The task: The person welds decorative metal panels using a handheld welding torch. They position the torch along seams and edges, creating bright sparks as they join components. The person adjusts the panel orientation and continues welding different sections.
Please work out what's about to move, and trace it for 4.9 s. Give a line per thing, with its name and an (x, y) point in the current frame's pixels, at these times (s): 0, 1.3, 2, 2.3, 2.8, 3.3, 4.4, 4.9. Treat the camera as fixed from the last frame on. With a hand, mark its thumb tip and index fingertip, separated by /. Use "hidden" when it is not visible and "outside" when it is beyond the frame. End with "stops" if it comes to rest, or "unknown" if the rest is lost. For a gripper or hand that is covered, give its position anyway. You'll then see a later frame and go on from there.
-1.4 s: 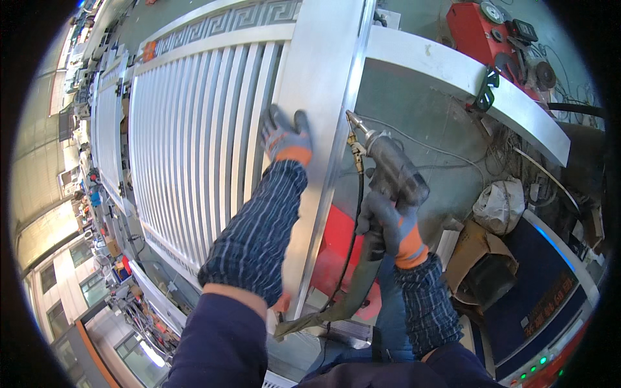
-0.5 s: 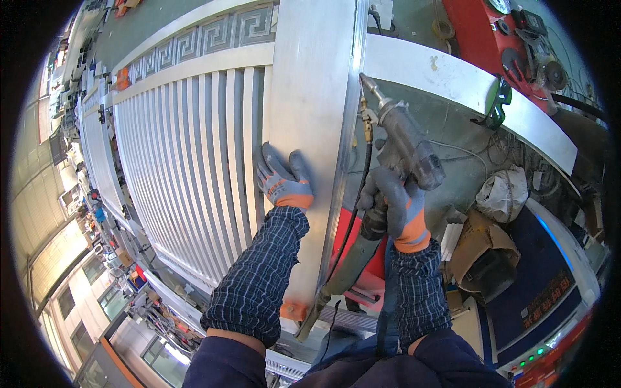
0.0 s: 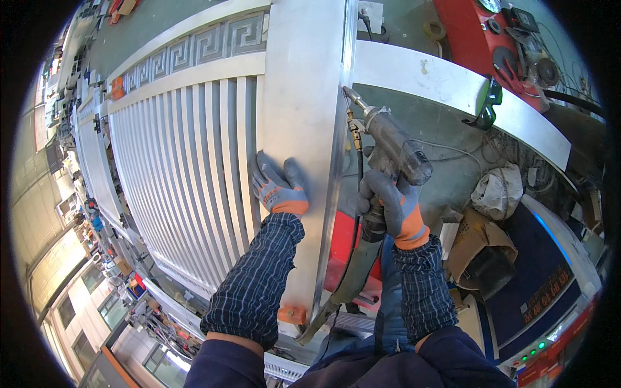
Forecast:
handheld welding torch with sleeved hose: (395, 150) (393, 153) (394, 162) (395, 165) (421, 163) outside (411, 11) (410, 12)
left hand: (292, 168)/(255, 156) (289, 163)/(253, 155) (289, 167)/(253, 155) (287, 176)/(253, 157) (287, 170)/(256, 164) (294, 174)/(254, 160) (288, 170)/(255, 162) (294, 183)/(252, 164)
right hand: (372, 178)/(369, 160) (376, 182)/(369, 194) (374, 195)/(366, 186) (375, 199)/(367, 201) (403, 191)/(389, 174) (467, 6)/(437, 7) (409, 22)/(386, 33) (406, 23)/(383, 32)

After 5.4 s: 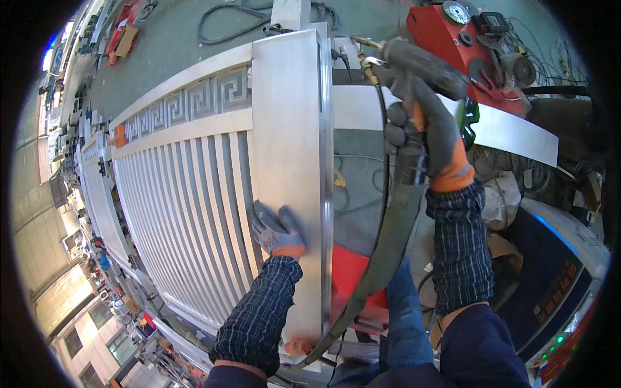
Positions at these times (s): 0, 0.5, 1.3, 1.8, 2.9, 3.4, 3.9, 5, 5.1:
handheld welding torch with sleeved hose: (419, 70) (449, 202) (404, 341) (341, 382) outside outside outside (260, 344) (264, 335)
left hand: (291, 219)/(254, 209) (287, 205)/(251, 199) (345, 363)/(349, 353) (315, 376)/(331, 371) outside outside outside (290, 354)/(280, 345) (296, 341)/(291, 334)
right hand: (422, 88)/(403, 100) (465, 214)/(433, 212) (399, 349)/(384, 340) outside/(327, 380) outside outside outside outside outside

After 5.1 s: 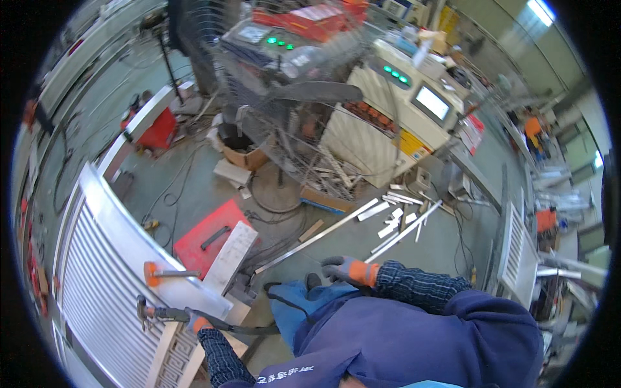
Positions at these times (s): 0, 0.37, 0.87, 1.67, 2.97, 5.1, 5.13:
handheld welding torch with sleeved hose: (155, 312) (155, 304) (156, 309) (188, 290) (211, 281) (131, 291) (138, 288)
left hand: (186, 305)/(196, 317) (186, 295)/(192, 301) (233, 310)/(223, 304) (297, 312)/(293, 320) (306, 282)/(305, 283) outside outside
right hand: (324, 269)/(320, 267) (366, 260)/(362, 260) (412, 185)/(416, 177) (429, 124)/(433, 115) (425, 133)/(425, 131) (251, 336)/(213, 313) (251, 337)/(216, 319)

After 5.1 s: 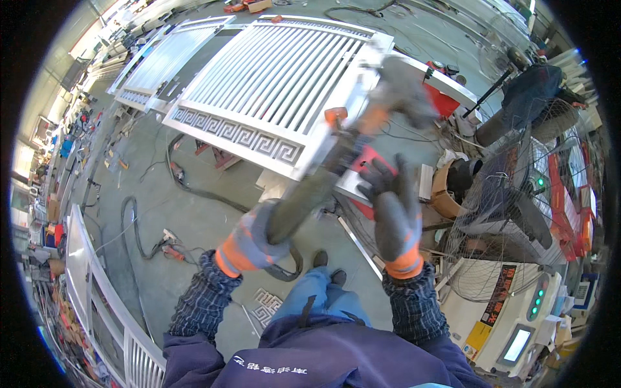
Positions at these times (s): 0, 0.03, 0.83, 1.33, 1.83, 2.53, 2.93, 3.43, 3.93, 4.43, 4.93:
handheld welding torch with sleeved hose: (393, 95) (414, 104) (434, 258) (280, 251) (267, 207) (276, 207) (281, 198) stops
left hand: (284, 243)/(280, 207) (291, 257)/(290, 216) (268, 350)/(291, 323) (229, 317)/(246, 325) (252, 170)/(254, 161) (253, 146)/(246, 134) (252, 148)/(246, 135) (253, 147)/(246, 136) (252, 148)/(245, 136) (251, 151)/(244, 139) (252, 147)/(247, 134)
right hand: (374, 204)/(384, 170) (383, 202)/(392, 171) (373, 314)/(395, 292) (274, 284)/(267, 256) (247, 218)/(252, 217) (259, 213)/(261, 214) (266, 203)/(266, 206) stops

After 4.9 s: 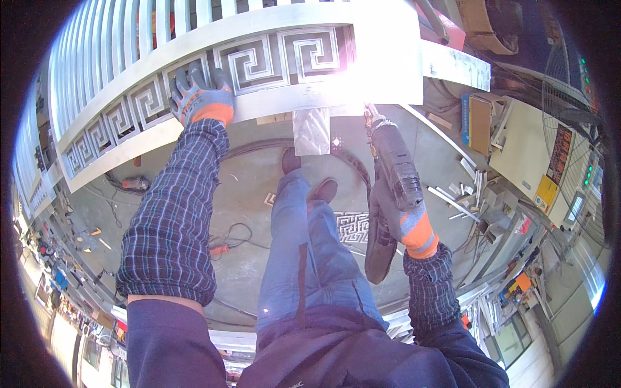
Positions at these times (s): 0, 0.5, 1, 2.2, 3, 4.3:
handheld welding torch with sleeved hose: (395, 165) (396, 169) (398, 175) (396, 184) (403, 165) (395, 165)
right hand: (375, 187)/(375, 189) (375, 191)/(376, 193) (374, 201)/(373, 200) (372, 216)/(372, 205) (378, 192)/(378, 193) (373, 190)/(372, 189)

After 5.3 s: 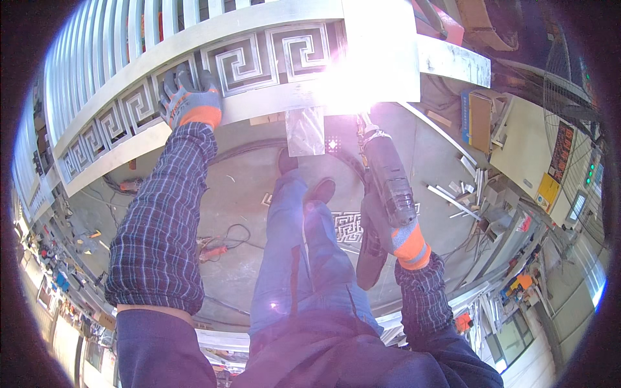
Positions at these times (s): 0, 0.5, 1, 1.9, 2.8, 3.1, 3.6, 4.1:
handheld welding torch with sleeved hose: (388, 178) (387, 184) (392, 193) (403, 156) (404, 164) (403, 167) (400, 174) (397, 179)
right hand: (367, 206)/(365, 195) (367, 212)/(365, 196) (372, 223)/(372, 210) (384, 186)/(380, 176) (380, 199)/(377, 184) (380, 200)/(377, 183) (378, 202)/(377, 188) (377, 206)/(377, 191)

